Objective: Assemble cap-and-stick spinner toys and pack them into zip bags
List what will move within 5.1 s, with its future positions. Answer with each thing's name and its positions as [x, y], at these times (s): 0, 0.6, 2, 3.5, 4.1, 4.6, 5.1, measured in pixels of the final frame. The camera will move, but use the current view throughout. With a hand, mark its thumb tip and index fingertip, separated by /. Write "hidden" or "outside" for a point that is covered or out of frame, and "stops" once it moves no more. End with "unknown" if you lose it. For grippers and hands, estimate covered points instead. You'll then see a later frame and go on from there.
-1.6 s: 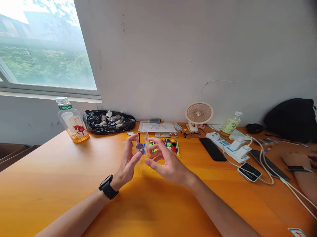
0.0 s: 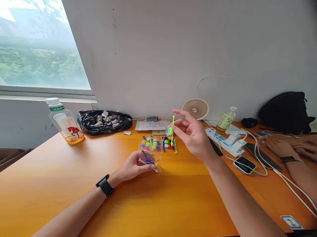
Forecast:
clear zip bag with spinners: [150, 157] [150, 157] [153, 160] [157, 170] [156, 175] [153, 177] [155, 174]
black and white spinner pair: [149, 160] [150, 159] hidden hidden [155, 181] [151, 183] [154, 179]
green spinner toy: [171, 131] [151, 138] [151, 157] [153, 165] [152, 174] [148, 175] [151, 173]
left hand: [156, 166]/[154, 162] [157, 164]/[155, 161] [153, 159]/[157, 154] [158, 169]/[160, 165] [156, 163]/[158, 163] [153, 156]/[153, 156] [150, 153]/[150, 151]
right hand: [172, 127]/[170, 116] [151, 133]/[153, 133] [160, 152]/[161, 154] [163, 151]/[161, 152] [159, 158]/[159, 158] [164, 156]/[162, 149] [165, 154]/[164, 154]

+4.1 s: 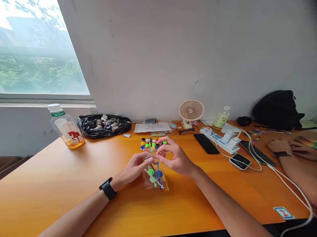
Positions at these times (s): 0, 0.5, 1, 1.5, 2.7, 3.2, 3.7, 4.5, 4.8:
clear zip bag with spinners: [155, 173] [153, 176] [154, 172] [156, 172] [158, 187] [155, 179] [156, 176] [155, 173] [155, 181]
black and white spinner pair: [155, 178] [151, 181] [153, 177] [155, 177] [157, 190] [153, 182] [154, 179] [155, 176] [155, 182]
green spinner toy: [151, 172] [148, 173] [150, 171] [151, 172] [153, 183] [150, 176] [151, 174] [151, 171] [152, 177]
left hand: [155, 162]/[157, 162] [152, 155]/[152, 156] [149, 152]/[148, 151] [146, 153]/[148, 152] [156, 162]/[155, 163] [152, 157]/[151, 160] [151, 158]/[151, 156] [150, 157]/[149, 156] [154, 161]/[152, 159]
right hand: [158, 157]/[158, 157] [162, 155]/[160, 149] [163, 154]/[162, 153] [166, 152]/[163, 152] [155, 164]/[155, 166] [161, 157]/[160, 160] [162, 155]/[160, 157] [164, 153]/[161, 151] [156, 159]/[156, 162]

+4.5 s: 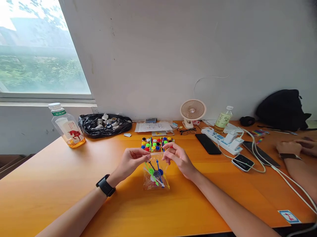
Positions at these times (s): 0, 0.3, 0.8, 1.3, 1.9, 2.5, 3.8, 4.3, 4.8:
clear zip bag with spinners: [156, 172] [157, 181] [155, 173] [156, 171] [155, 170] [155, 171] [102, 145] [98, 147] [98, 147]
green spinner toy: [151, 171] [153, 177] [150, 171] [152, 169] [151, 168] [150, 168] hidden [95, 149] [95, 149]
left hand: [151, 157]/[150, 156] [155, 161]/[153, 158] [153, 157]/[152, 156] [149, 155]/[150, 153] [152, 157]/[150, 151] [153, 156]/[152, 157] [105, 154]/[107, 155] [117, 154]/[115, 144] [142, 154]/[146, 144]
right hand: [165, 153]/[162, 151] [156, 159]/[157, 162] [161, 156]/[162, 157] [166, 153]/[163, 151] [162, 155]/[160, 152] [160, 157]/[160, 159] [156, 162]/[157, 167] [157, 167]/[156, 167] [153, 164]/[153, 161]

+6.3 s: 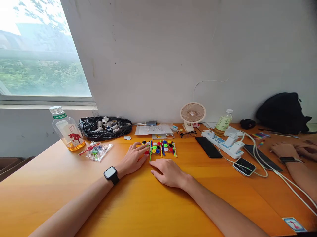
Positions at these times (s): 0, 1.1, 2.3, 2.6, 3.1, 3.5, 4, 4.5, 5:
green arrow stick: [151, 153] [152, 161] [153, 172] [151, 170] [158, 153] [158, 157] [155, 169] [157, 171] [158, 171]
green cap: hidden hidden hidden [137, 161] [151, 164] [156, 169] [158, 170] stops
left hand: [147, 155]/[153, 148] [139, 150]/[144, 146] [143, 152]/[142, 150] [141, 148]/[138, 149] [151, 155]/[149, 165] [157, 171]/[156, 168] [159, 173]/[157, 167] [158, 174]/[160, 173] [159, 177]/[158, 175]
right hand: [152, 171]/[149, 167] [155, 165]/[150, 163] [157, 166]/[156, 170] [157, 166]/[156, 168] [162, 152]/[163, 156] [162, 158]/[159, 160] [158, 165]/[159, 163] [158, 167]/[159, 166] [160, 166]/[159, 167]

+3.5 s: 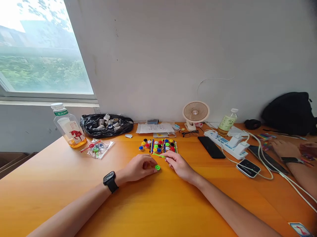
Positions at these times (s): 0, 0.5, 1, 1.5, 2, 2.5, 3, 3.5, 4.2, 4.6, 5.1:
green arrow stick: [159, 155] [156, 168] [158, 170] stops
blue cap: [141, 148] [141, 148] [141, 148] [141, 148] [141, 148] [141, 148] [141, 148] [141, 148] [141, 148] [142, 150] [139, 155]
left hand: [159, 170]/[157, 167] [160, 172]/[158, 166] [159, 173]/[161, 172] [160, 176]/[159, 174] [148, 154]/[152, 148] [141, 151]/[144, 142] [143, 154]/[150, 143] [148, 153]/[152, 140] [145, 151]/[146, 143] [143, 151]/[147, 147] [149, 152]/[153, 145]
right hand: [164, 157]/[161, 159] [159, 164]/[160, 162] [159, 166]/[160, 165] [161, 165]/[160, 166] [166, 151]/[168, 161] [169, 149]/[172, 158] [167, 153]/[172, 161] [166, 153]/[172, 161] [166, 154]/[172, 162] [166, 154]/[172, 163] [165, 157]/[170, 164]

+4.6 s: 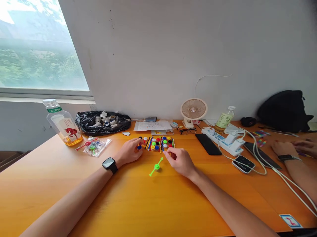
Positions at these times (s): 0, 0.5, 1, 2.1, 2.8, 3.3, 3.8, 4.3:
green arrow stick: [157, 167] [157, 167] [157, 167] [157, 167] [165, 162] [184, 161] [189, 161] [194, 161]
green cap: [157, 167] [157, 167] [157, 167] [157, 167] [166, 164] [187, 162] [190, 162] [193, 161]
blue arrow stick: [147, 144] hidden hidden [146, 143] [140, 147] [136, 142] [138, 148] [157, 157]
blue cap: [139, 147] [137, 153] hidden [137, 153] [137, 153] [137, 153] [138, 155] [151, 165]
left hand: [141, 148]/[144, 145] [146, 150]/[151, 143] [149, 153]/[153, 143] [146, 150]/[150, 149] [144, 144]/[145, 145] [135, 143]/[135, 142] [137, 151]/[138, 150] [158, 161]/[156, 159]
right hand: [164, 152]/[169, 160] [162, 154]/[167, 162] [162, 155]/[167, 162] [161, 159]/[158, 156] [166, 165]/[164, 169] [188, 164]/[186, 166] [178, 154]/[176, 157] [164, 160]/[157, 156]

